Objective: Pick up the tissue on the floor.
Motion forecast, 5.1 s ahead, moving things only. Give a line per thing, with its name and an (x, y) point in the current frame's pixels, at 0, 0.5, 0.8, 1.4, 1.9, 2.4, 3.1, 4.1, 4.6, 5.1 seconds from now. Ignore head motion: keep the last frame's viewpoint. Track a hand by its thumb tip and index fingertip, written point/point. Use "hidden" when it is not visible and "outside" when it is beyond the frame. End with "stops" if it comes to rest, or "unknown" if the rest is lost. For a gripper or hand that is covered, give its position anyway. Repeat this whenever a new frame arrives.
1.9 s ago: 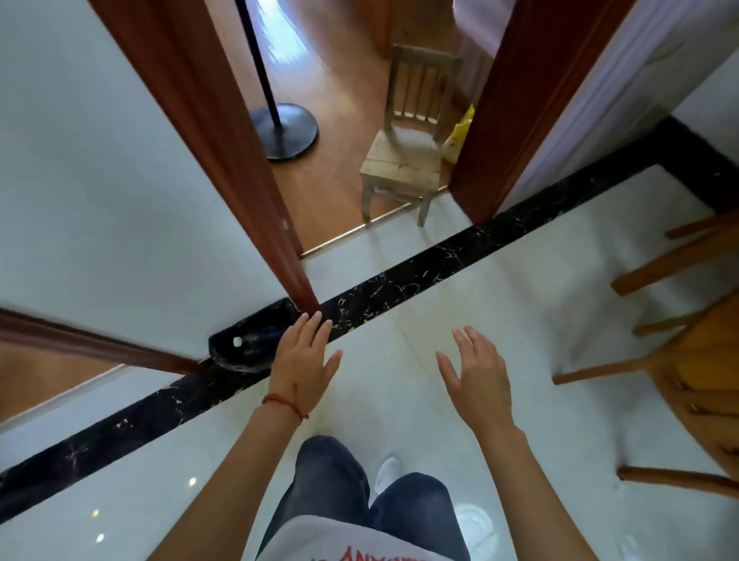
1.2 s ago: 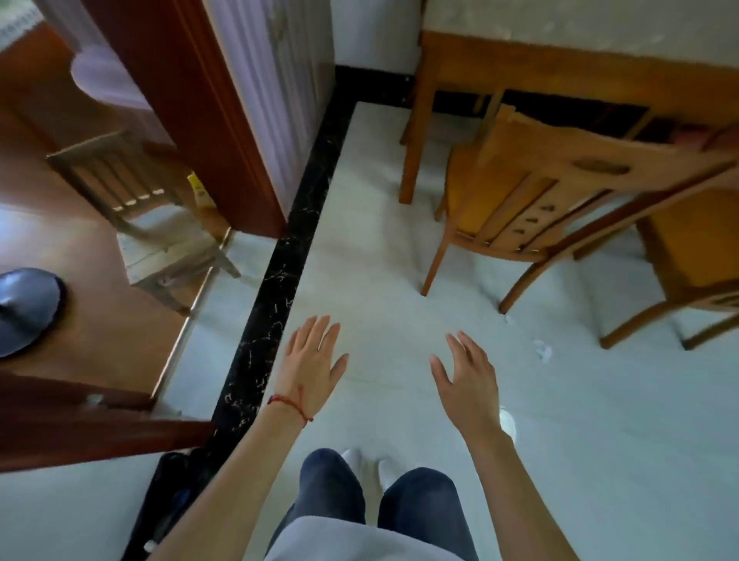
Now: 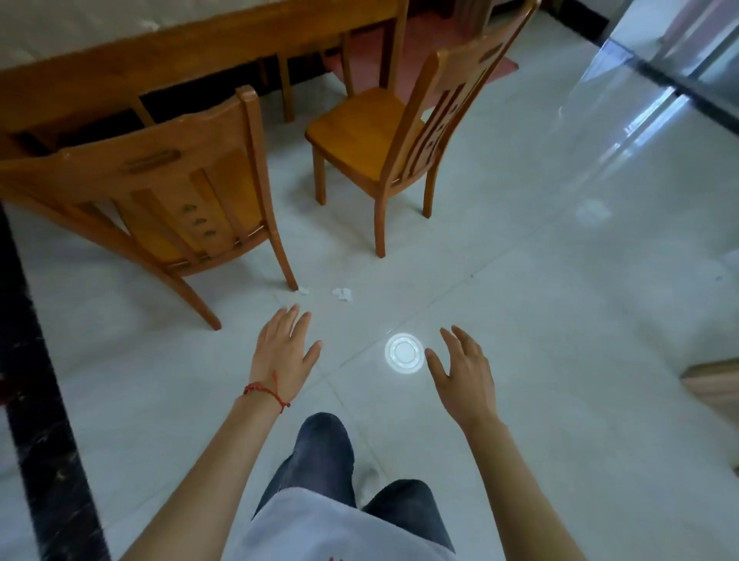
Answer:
small crumpled white tissue: (304, 290) (304, 290) (304, 290) (304, 290) (304, 290) (304, 290) (304, 290) (314, 294) (315, 291) (318, 277)
larger crumpled white tissue: (343, 294) (343, 294) (343, 294) (343, 294) (343, 294) (343, 294) (343, 294) (338, 294) (338, 278) (343, 262)
left hand: (317, 339)/(303, 311) (313, 254)/(299, 240) (312, 217)/(298, 204) (319, 202)/(300, 205) (311, 234)/(299, 241) (309, 269)/(299, 271) (308, 291)/(300, 288) (316, 294)/(313, 295) (316, 292)/(314, 292) (320, 278)/(319, 277)
right hand: (430, 350)/(443, 327) (398, 230)/(407, 222) (381, 182)/(388, 184) (352, 178)/(352, 175) (344, 223)/(342, 217) (344, 259)/(341, 256) (344, 277)/(339, 271) (342, 294)/(335, 294) (336, 280)/(335, 279) (342, 265)/(340, 262)

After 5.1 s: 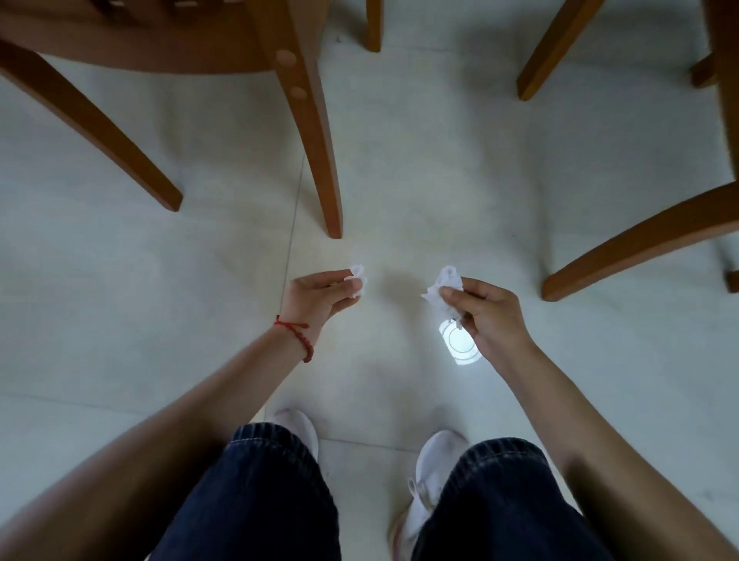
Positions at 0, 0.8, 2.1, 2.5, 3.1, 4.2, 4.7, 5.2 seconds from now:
small crumpled white tissue: (357, 278) hidden hidden hidden hidden hidden outside outside
larger crumpled white tissue: (445, 290) outside hidden hidden hidden outside outside outside

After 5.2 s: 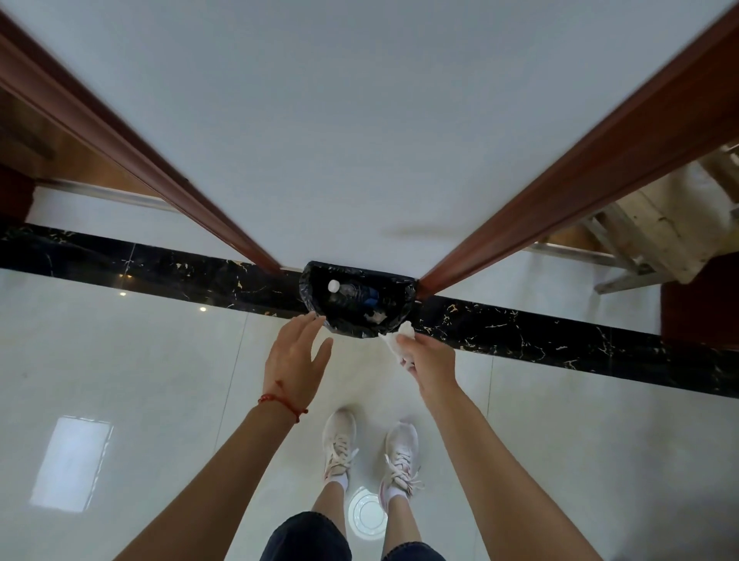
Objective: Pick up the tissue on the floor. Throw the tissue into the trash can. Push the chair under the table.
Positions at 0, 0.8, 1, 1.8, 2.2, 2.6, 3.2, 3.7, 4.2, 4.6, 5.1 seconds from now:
larger crumpled white tissue: (401, 342) (391, 298) (391, 298) (391, 298) (391, 298) (391, 298) hidden hidden hidden hidden hidden
left hand: (329, 339)/(321, 325) (317, 345)/(311, 332) (317, 354)/(311, 333) (472, 486)/(459, 426) outside outside outside unknown
right hand: (395, 340)/(393, 344) (392, 340)/(403, 318) (401, 354)/(416, 325) outside/(624, 556) outside outside unknown

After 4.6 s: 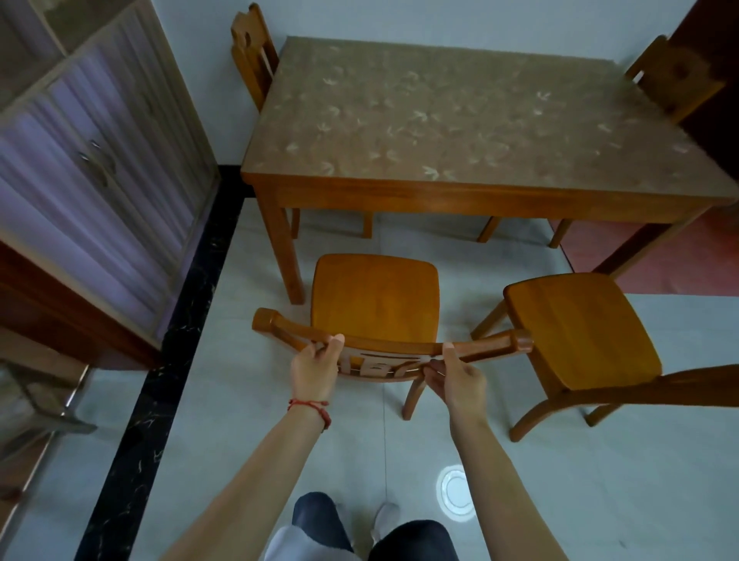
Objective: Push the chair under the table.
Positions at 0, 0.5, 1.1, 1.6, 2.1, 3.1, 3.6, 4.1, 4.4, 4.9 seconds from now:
wooden dining chair: (375, 335) (379, 335) (384, 313) (382, 281) (383, 263) (385, 237) (386, 238) (384, 236) (384, 236) (421, 309)
left hand: (341, 333)/(341, 348) (348, 331)/(347, 339) (373, 294)/(372, 305) (370, 241)/(369, 250) (370, 206)/(369, 211) (372, 163)/(372, 166) (371, 163)/(371, 166) (369, 163)/(370, 170) (370, 168)/(356, 174) (408, 208)/(396, 192)
right hand: (444, 342)/(430, 360) (448, 336)/(435, 359) (463, 294)/(450, 313) (451, 243)/(440, 257) (442, 209)/(433, 223) (435, 165)/(429, 178) (435, 165)/(428, 178) (435, 162)/(428, 182) (441, 178)/(436, 185) (460, 224)/(480, 218)

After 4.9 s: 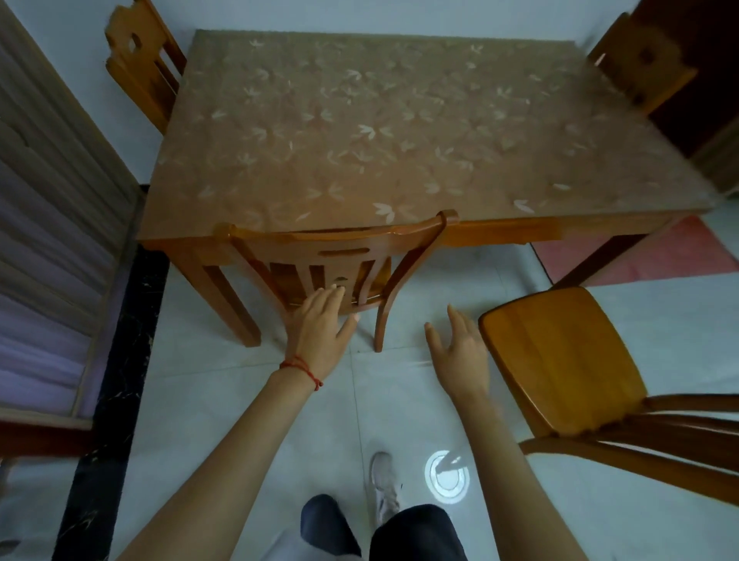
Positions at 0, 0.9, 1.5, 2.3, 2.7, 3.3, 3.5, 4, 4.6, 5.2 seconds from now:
left hand: (356, 309)/(339, 281) (611, 485)/(605, 431) outside outside outside outside outside outside outside outside
right hand: (427, 323)/(451, 304) (684, 549)/(726, 535) outside outside outside outside outside outside outside outside

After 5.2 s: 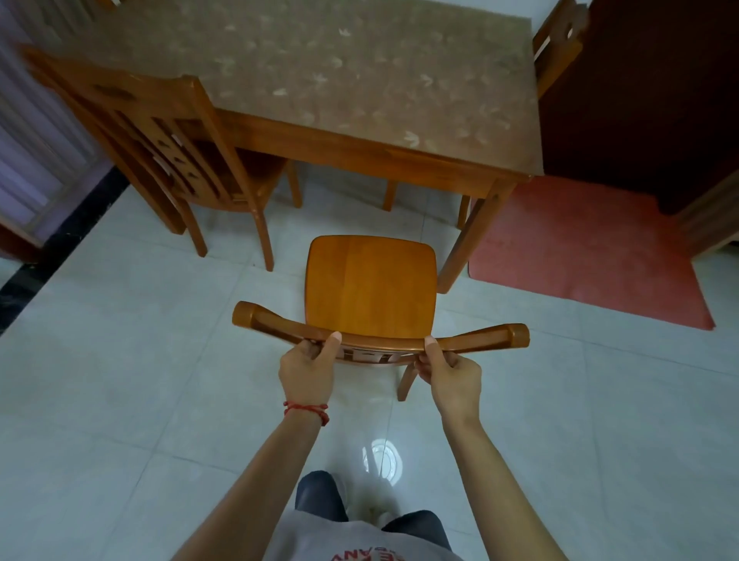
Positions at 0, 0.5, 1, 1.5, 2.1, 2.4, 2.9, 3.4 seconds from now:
wooden dining chair: (372, 318) (369, 301) (371, 273) (371, 252) (371, 228) (372, 222) stops
left hand: (333, 329)/(334, 351) (321, 286)/(321, 310) (329, 231)/(330, 248) (339, 181)/(341, 196) (345, 119)/(342, 138) (344, 105)/(341, 121) (340, 113)/(340, 123) (339, 108)/(340, 128)
right hand: (430, 336)/(420, 353) (414, 299)/(401, 315) (412, 239)/(400, 256) (413, 188)/(402, 211) (404, 136)/(395, 159) (401, 120)/(392, 141) (401, 122)/(392, 134) (399, 120)/(389, 134)

